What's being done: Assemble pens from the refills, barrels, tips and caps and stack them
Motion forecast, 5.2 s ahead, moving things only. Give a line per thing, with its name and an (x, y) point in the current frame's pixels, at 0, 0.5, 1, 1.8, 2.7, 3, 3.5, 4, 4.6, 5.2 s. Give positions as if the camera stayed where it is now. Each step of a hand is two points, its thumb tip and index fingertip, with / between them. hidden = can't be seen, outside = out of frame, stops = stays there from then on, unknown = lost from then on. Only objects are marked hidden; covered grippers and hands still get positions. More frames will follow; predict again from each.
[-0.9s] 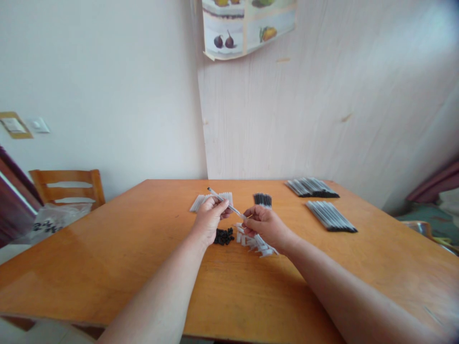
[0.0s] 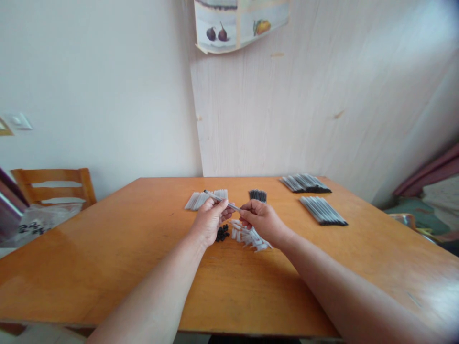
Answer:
clear pen with black end: (225, 202) (226, 204) (223, 200) (239, 206) (280, 182) (331, 193) (341, 206) (338, 208) stops
left hand: (229, 201)/(225, 203) (230, 201)/(226, 204) (229, 198)/(226, 201) (234, 211)/(238, 207) (229, 205)/(227, 192) (227, 204)/(225, 192) (225, 203)/(221, 193) stops
right hand: (240, 212)/(243, 214) (240, 211)/(243, 214) (238, 213)/(240, 214) (252, 204)/(252, 210) (295, 191)/(296, 197) (343, 202)/(343, 207) (355, 217)/(353, 218) (353, 220)/(348, 219) (351, 219)/(344, 217) (351, 210)/(345, 208)

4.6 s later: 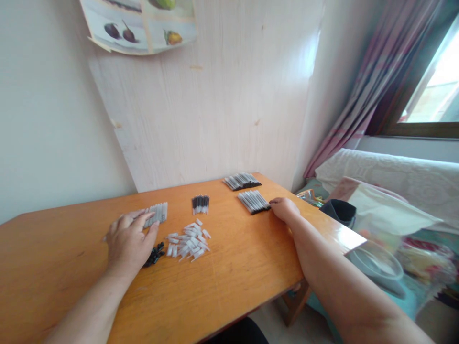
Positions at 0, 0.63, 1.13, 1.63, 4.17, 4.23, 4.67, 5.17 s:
clear pen barrel: hidden hidden hidden hidden (171, 208) (169, 206) (152, 220) (151, 218)
left hand: (156, 222)/(154, 214) (153, 223)/(152, 215) (136, 223)/(139, 217) (122, 226)/(126, 220) unknown
right hand: (273, 206)/(270, 205) (270, 199)/(268, 199) (250, 200)/(249, 200) (214, 208)/(215, 210) (179, 214)/(185, 217) (179, 214)/(183, 217) (162, 218)/(166, 215) (199, 195)/(200, 198)

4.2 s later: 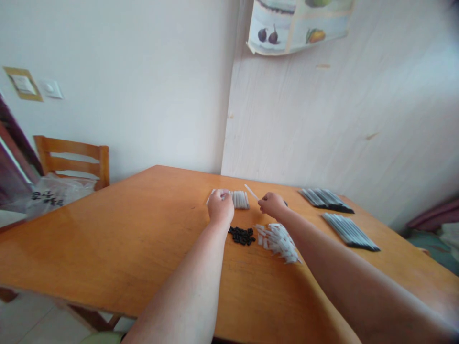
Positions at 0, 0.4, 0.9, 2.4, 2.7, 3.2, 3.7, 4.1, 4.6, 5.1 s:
clear pen barrel: (252, 194) (249, 202) (249, 199) (246, 198) (247, 197) (246, 197) (246, 200) (249, 203) (255, 210) (254, 204)
black ink refill: hidden hidden hidden (294, 201) (293, 192) (288, 189) (280, 200) (280, 203) (271, 207) (255, 204)
left hand: (227, 195)/(228, 192) (249, 204)/(251, 195) (249, 201)/(250, 202) (246, 200)/(246, 199) (247, 200)/(247, 197) (248, 202)/(247, 196) (249, 203)/(249, 199) (251, 206)/(253, 203) (261, 212)/(264, 210) (257, 208)/(260, 205)
right hand: (260, 205)/(262, 209) (259, 203)/(261, 202) (289, 195)/(288, 198) (289, 210)/(293, 214) (295, 206)/(296, 207) (302, 199)/(303, 205) (299, 204)/(307, 212) (297, 205)/(303, 211) (290, 202)/(288, 209) (284, 207)/(282, 211)

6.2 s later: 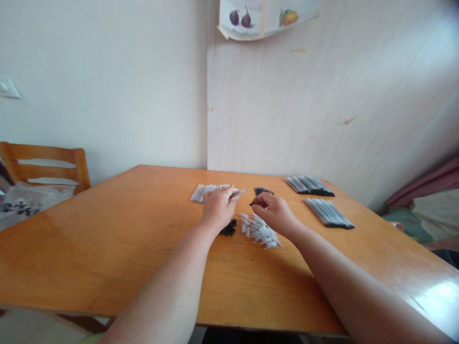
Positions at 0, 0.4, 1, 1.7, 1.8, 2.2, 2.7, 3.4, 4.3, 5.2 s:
clear pen barrel: (233, 195) (239, 200) (241, 203) (242, 206) (242, 206) (243, 205) (243, 203) (242, 197) (238, 199) (239, 200)
small black pen tip: (251, 204) (257, 200) (255, 204) (256, 206) (255, 205) (257, 205) (258, 201) (240, 179) (230, 184) hidden
left hand: (237, 199)/(240, 195) (242, 202)/(245, 200) (244, 204)/(247, 204) (244, 206)/(248, 206) (244, 206)/(248, 207) (245, 207)/(249, 208) (247, 205)/(250, 206) (246, 193)/(245, 192) (229, 183)/(232, 185) (231, 185)/(228, 186)
right hand: (256, 208)/(254, 208) (262, 203)/(260, 203) (261, 206)/(258, 206) (262, 208)/(259, 209) (261, 208)/(258, 208) (259, 204)/(261, 209) (260, 197)/(261, 206) (251, 201)/(253, 204) (243, 214)/(246, 221) (243, 212)/(246, 212)

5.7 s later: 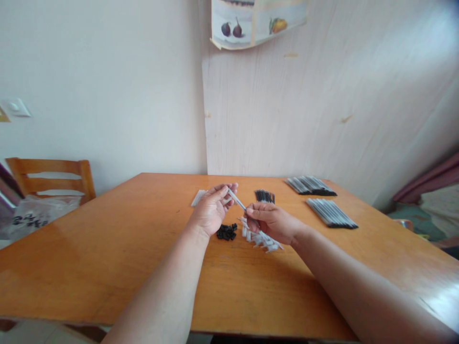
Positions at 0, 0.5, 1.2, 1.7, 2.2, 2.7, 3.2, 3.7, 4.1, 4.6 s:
clear pen barrel: (240, 203) (243, 205) (243, 199) (237, 197) (236, 196) (227, 193) (228, 193) (232, 196) stops
small black pen tip: hidden hidden (229, 182) (223, 181) (222, 181) (211, 186) (212, 187) stops
translucent pen cap: hidden hidden hidden hidden (272, 217) (252, 204) (251, 203) stops
left hand: (229, 189)/(227, 189) (228, 192)/(228, 188) (244, 197)/(246, 198) (239, 193)/(239, 195) (238, 193)/(237, 196) (232, 192)/(229, 193) (233, 193)/(231, 193) (237, 194)/(234, 195) stops
right hand: (248, 211)/(252, 221) (252, 212)/(256, 222) (255, 206)/(255, 214) (279, 226)/(279, 225) (277, 220)/(276, 221) (260, 204)/(261, 204) (256, 204)/(260, 205) (255, 202)/(259, 204) stops

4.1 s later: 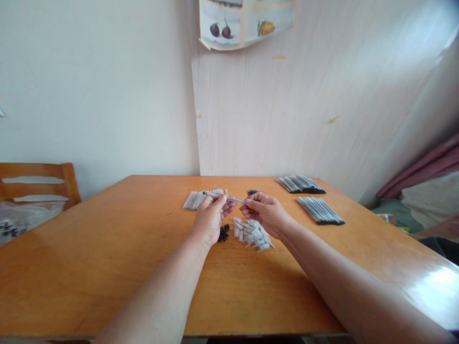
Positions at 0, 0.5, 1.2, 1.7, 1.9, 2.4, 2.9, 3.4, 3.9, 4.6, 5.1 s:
clear pen barrel: (223, 198) (223, 197) (227, 194) (237, 204) (238, 207) (250, 188) (303, 177) (333, 205) (330, 207) stops
small black pen tip: (204, 192) (204, 191) (227, 184) hidden hidden hidden hidden hidden hidden hidden hidden
left hand: (228, 196)/(225, 198) (228, 195)/(225, 196) (233, 199)/(232, 192) (236, 207)/(240, 204) (236, 208)/(239, 203) (221, 204)/(223, 192) (223, 203)/(224, 192) (222, 202)/(222, 194) stops
right hand: (245, 201)/(250, 204) (244, 201)/(249, 204) (251, 195)/(251, 200) (249, 204)/(251, 210) (250, 208)/(253, 213) (266, 194)/(269, 199) (318, 186)/(320, 191) (348, 212)/(347, 216) (342, 214)/(342, 218) (345, 218)/(341, 220) (349, 217)/(343, 219)

